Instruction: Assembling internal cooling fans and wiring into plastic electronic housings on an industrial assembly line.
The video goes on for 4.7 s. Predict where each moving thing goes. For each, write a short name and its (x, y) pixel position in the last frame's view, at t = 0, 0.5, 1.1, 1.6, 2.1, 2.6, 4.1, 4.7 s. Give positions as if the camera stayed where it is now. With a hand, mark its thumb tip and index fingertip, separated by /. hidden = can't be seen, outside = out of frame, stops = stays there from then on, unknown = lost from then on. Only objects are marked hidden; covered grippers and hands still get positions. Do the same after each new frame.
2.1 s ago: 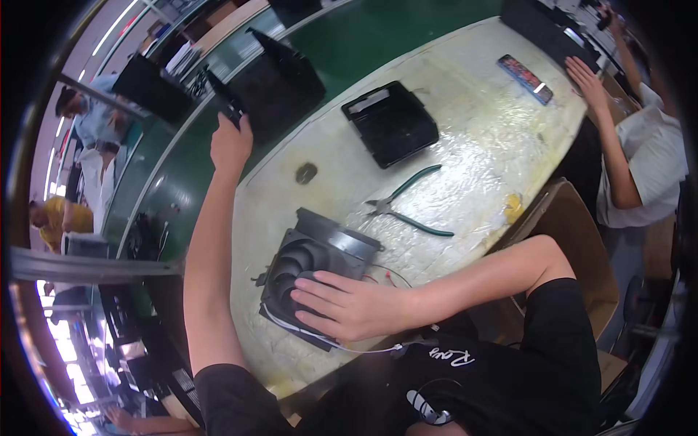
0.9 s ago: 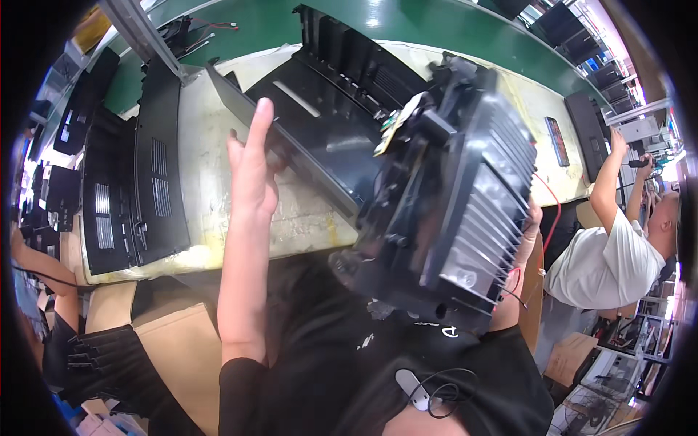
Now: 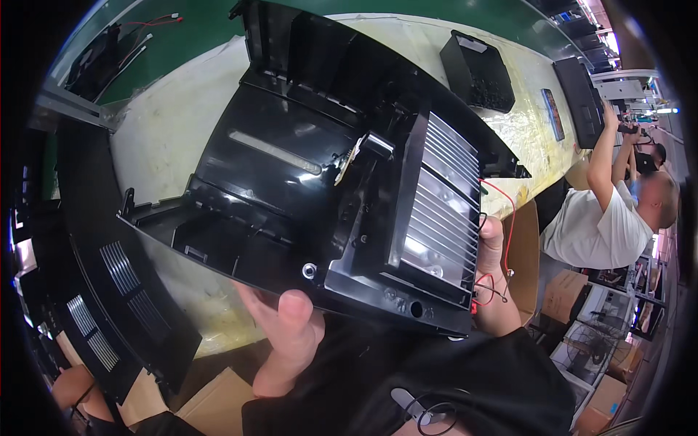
black cooling fan module with heatsink: (420, 223) (421, 228) (414, 219) (411, 200) (372, 194) (367, 187) outside outside
black U-shaped plastic housing: (300, 169) (298, 165) (299, 164) (293, 183) (285, 183) (303, 202) outside outside
black cooling fan module with heatsink: (96, 62) (96, 62) (96, 62) (96, 62) (96, 62) (96, 62) (96, 62) (179, 1)
left hand: (291, 297)/(248, 230) (290, 292)/(247, 225) (285, 292)/(245, 224) (274, 275)/(246, 221) (248, 246)/(248, 204) (275, 320)/(224, 248) outside outside/(160, 13)
right hand: (488, 223)/(433, 191) (492, 233)/(441, 200) (491, 228)/(443, 193) (469, 222)/(433, 188) (448, 223)/(414, 177) (478, 278)/(458, 250) outside (511, 118)/(480, 89)

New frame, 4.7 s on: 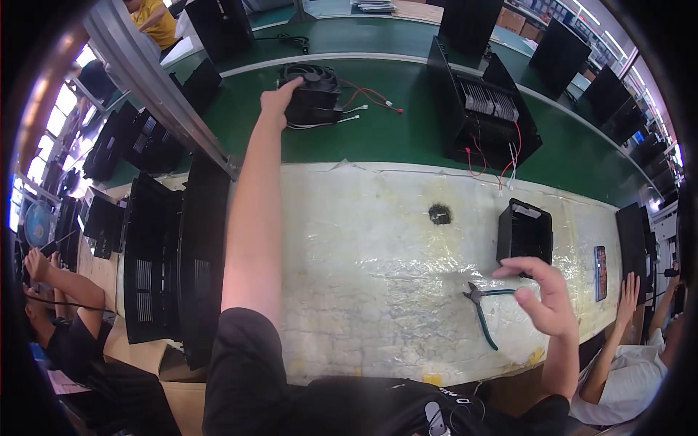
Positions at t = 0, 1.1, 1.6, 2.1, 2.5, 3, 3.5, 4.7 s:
black cooling fan module with heatsink: (310, 96) (452, 406) (441, 387) (399, 335) (397, 323) (397, 323) (400, 316) (393, 336)
thin black cable tie: hidden hidden hidden hidden hidden hidden (482, 306) (355, 333)
left hand: (299, 80)/(293, 92) outside/(369, 403) (361, 407)/(361, 395) (331, 311)/(332, 286) (329, 313)/(332, 287) (335, 321)/(334, 296) (336, 329)/(335, 310) (338, 334)/(341, 317)
right hand: (519, 293)/(507, 262) outside/(501, 363) (468, 397)/(480, 340) (425, 307)/(424, 290) (522, 237)/(515, 225) (527, 233)/(525, 220) (523, 279)/(512, 270) (344, 313)/(350, 299)

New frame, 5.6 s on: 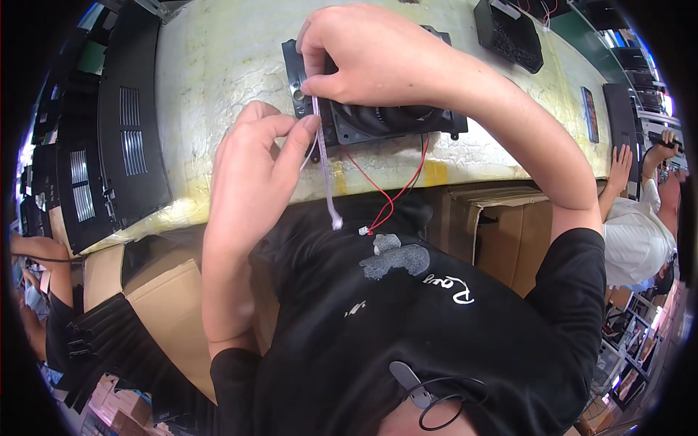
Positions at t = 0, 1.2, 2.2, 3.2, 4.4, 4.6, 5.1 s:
black cooling fan module with heatsink: (376, 93) (373, 95) (369, 95) (372, 85) (383, 82) (376, 83) (391, 71)
thin black cable tie: hidden (298, 96) (310, 99) (322, 101) (313, 87) (312, 95) (318, 105)
left hand: (312, 122)/(298, 135) (303, 106)/(303, 99) (313, 112)/(290, 88) (317, 108)/(325, 97) (316, 104)/(316, 96) (311, 115)/(313, 100) (305, 116)/(308, 102)
right hand: (321, 78)/(338, 71) (333, 72)/(330, 66) (325, 75)/(326, 77) (342, 123)/(347, 109) (361, 242)/(367, 238) (380, 207)/(378, 160) (321, 123)/(315, 112)

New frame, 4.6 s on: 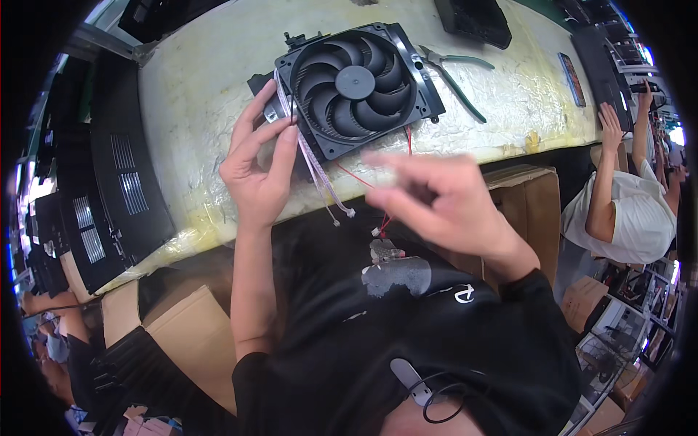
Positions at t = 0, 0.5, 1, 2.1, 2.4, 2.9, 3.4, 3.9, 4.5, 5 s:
black cooling fan module with heatsink: (349, 89) (360, 75) (360, 94) (338, 94) (338, 94) (338, 94) (338, 94) (370, 73) (549, 103) (484, 141)
black U-shaped plastic housing: (153, 15) (153, 15) (153, 15) (153, 15) (153, 15) (153, 15) (153, 15) (153, 15) outside (317, 38)
green-handled cutting pliers: (453, 72) (453, 72) (457, 73) (347, 119) (332, 123) (359, 114) (442, 113) hidden hidden hidden
thin black cable tie: (291, 111) (298, 120) (305, 128) (289, 124) (285, 126) hidden hidden hidden hidden hidden
left hand: (293, 130)/(293, 116) (288, 133)/(289, 118) (306, 138)/(302, 125) (286, 127)/(277, 125) (289, 127)/(278, 124) (219, 154)/(218, 156) (245, 240)/(240, 241) (252, 235)/(232, 208) outside (339, 137)/(228, 86)
right hand: (371, 208)/(363, 163) (301, 137)/(295, 128) (455, 94)/(459, 64) (422, 117)/(346, 76) (403, 121)/(343, 81) (411, 112)/(356, 77) (431, 116)/(421, 71) (413, 103)/(382, 48) (594, 151)/(562, 104) (564, 153)/(512, 103)

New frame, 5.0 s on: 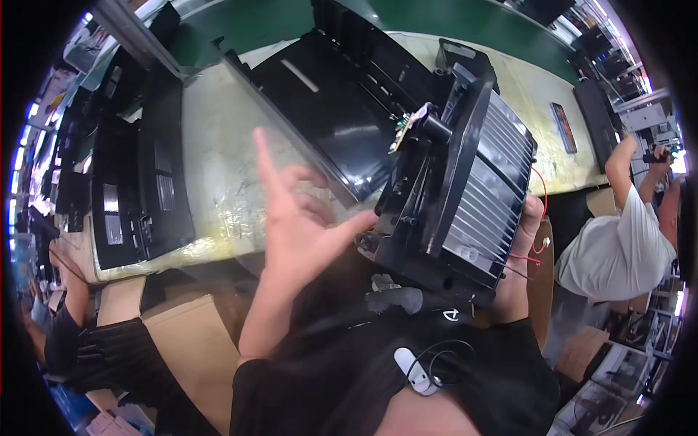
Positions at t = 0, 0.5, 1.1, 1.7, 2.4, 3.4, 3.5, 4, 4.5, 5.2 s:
black cooling fan module with heatsink: (464, 191) (432, 202) (405, 180) (399, 185) (387, 174) (325, 29) outside outside outside outside
black U-shaped plastic housing: (333, 104) (329, 118) (326, 129) (324, 133) (333, 144) (335, 33) outside (419, 0) (435, 1) (435, 1)
black U-shaped plastic housing: hidden hidden hidden hidden hidden hidden hidden (184, 20) (172, 25) outside
left hand: (344, 183)/(262, 129) (282, 125)/(265, 131) (281, 174)/(267, 152) (279, 183)/(272, 158) (256, 158)/(249, 147) (271, 31)/(261, 13) outside outside (223, 2)/outside outside
right hand: (534, 196)/(489, 157) (517, 194)/(466, 154) (476, 175)/(433, 152) (461, 175)/(426, 152) (458, 202)/(443, 169) outside/(410, 4) outside outside outside (484, 181)/(477, 149)

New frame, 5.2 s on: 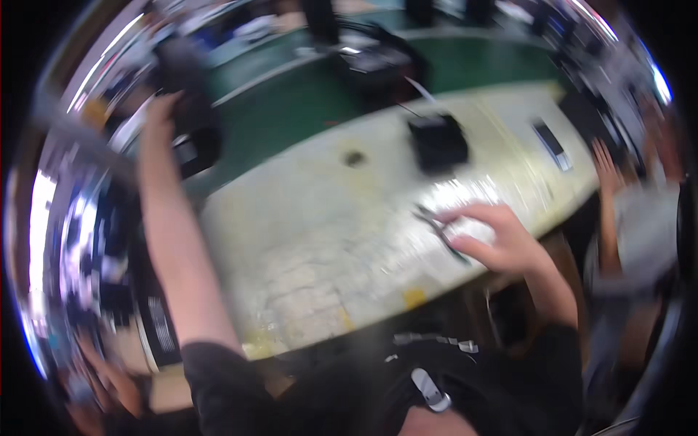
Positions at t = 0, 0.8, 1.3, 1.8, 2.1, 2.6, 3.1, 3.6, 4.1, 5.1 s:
black U-shaped plastic housing: (188, 114) (264, 291) (494, 350) (527, 336) (535, 348) (540, 346) (544, 317) (514, 300) (495, 299) (486, 303)
left hand: (169, 109)/(170, 102) (214, 390)/(172, 361) (369, 360)/(362, 321) (534, 356)/(537, 347) (537, 357)/(541, 356) (546, 350)/(544, 349) (418, 307)/(415, 296) (302, 306)/(346, 293) (303, 296)/(334, 290) (309, 303)/(332, 300)
right hand: (454, 247)/(441, 221) (516, 368)/(510, 358) (534, 312)/(515, 288) (552, 337)/(541, 325) (556, 358)/(549, 346) (565, 355)/(555, 346) (575, 309)/(568, 312) (540, 291)/(542, 295) (513, 276)/(525, 280) (502, 278)/(512, 285)

